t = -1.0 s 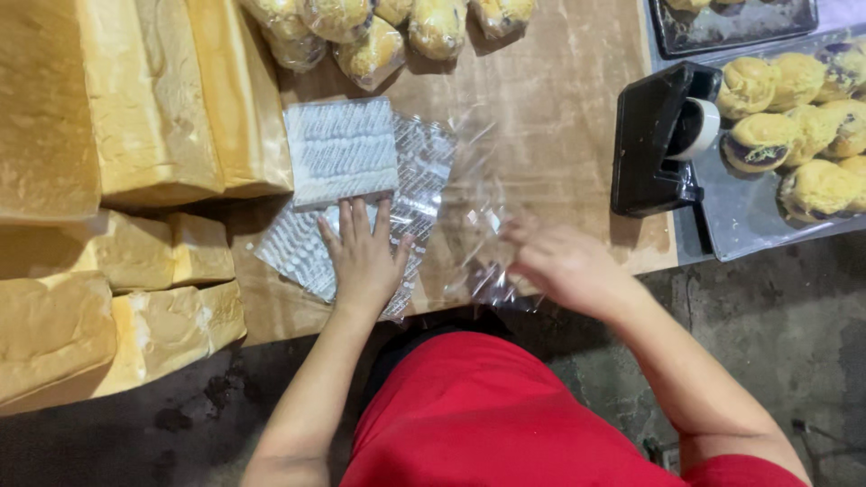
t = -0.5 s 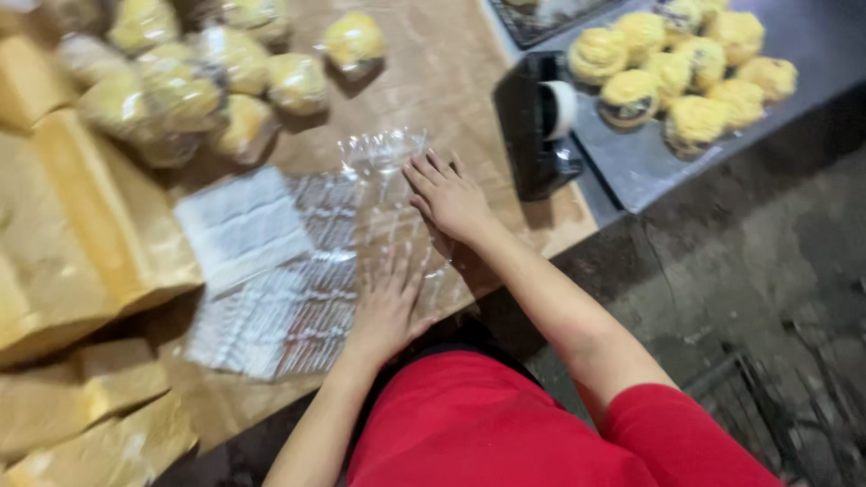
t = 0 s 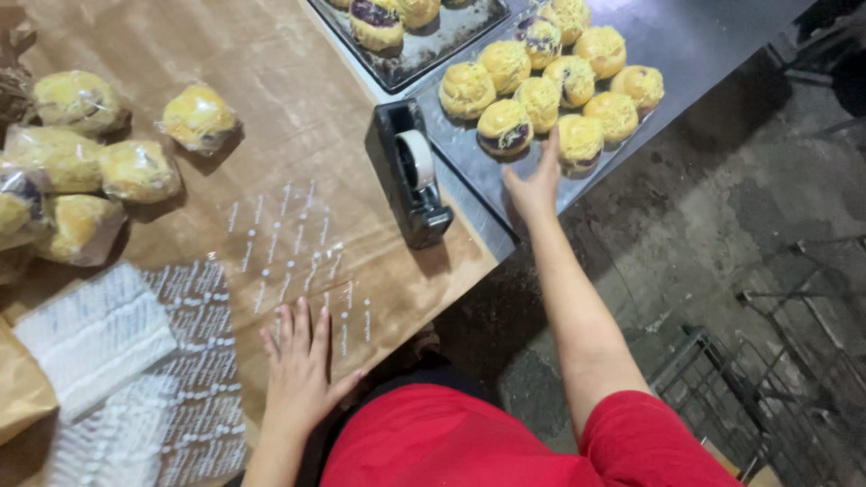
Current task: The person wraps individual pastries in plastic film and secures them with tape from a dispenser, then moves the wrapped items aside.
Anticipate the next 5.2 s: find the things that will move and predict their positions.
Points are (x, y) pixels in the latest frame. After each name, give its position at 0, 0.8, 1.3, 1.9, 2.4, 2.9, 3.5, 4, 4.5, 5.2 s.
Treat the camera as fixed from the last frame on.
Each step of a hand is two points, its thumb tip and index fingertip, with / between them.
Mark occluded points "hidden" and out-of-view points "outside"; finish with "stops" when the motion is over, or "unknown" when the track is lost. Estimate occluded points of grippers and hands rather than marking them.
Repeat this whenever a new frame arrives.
clear printed plastic film sheet: (300, 271) (300, 271) (300, 271) (292, 271) (296, 283) (310, 295) (314, 312) (320, 308) (326, 303) (324, 290)
yellow cheese-topped pastry with purple filling: (505, 129) (509, 130) (268, 305) (290, 311) (274, 328) (288, 323) (289, 333) (309, 320) (308, 321) (304, 314)
left hand: (365, 369)/(323, 305) (337, 382)/(338, 356) (319, 391)/(321, 366) (280, 339)/(265, 343) (298, 356)/(277, 332) (302, 357)/(296, 316) (295, 348)/(279, 340) (324, 357)/(300, 343) (322, 354)/(306, 345) (308, 328)/(265, 315)
right hand: (512, 164)/(557, 127) (503, 166)/(579, 97) (306, 312)/(241, 357) (320, 294)/(321, 287) (306, 284)/(311, 274) (278, 290)/(251, 277) (336, 339)/(313, 329) (426, 168)/(428, 188) (388, 283)/(385, 294) (346, 316)/(331, 268)

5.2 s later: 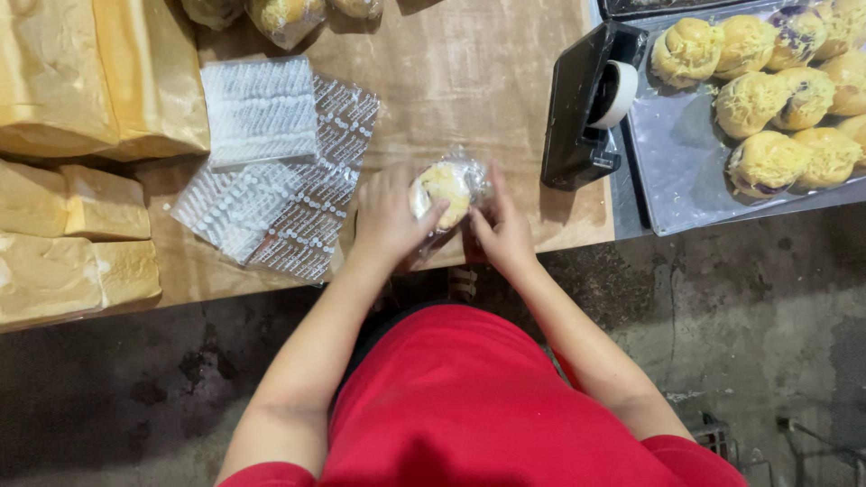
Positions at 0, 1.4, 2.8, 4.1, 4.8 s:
clear printed plastic film sheet: (449, 191) (437, 204) (446, 205) (439, 204) (431, 211)
yellow cheese-topped pastry with purple filling: (444, 193) (437, 205) (443, 206) (438, 204) (432, 213)
left hand: (445, 206)/(417, 176) (423, 210)/(426, 193) (431, 229)/(435, 212) (430, 226)/(439, 187) (435, 240)/(418, 179)
right hand: (468, 219)/(484, 169) (451, 206)/(450, 160) (613, 119)/(617, 138) (448, 216)/(456, 168) (449, 222)/(417, 166)

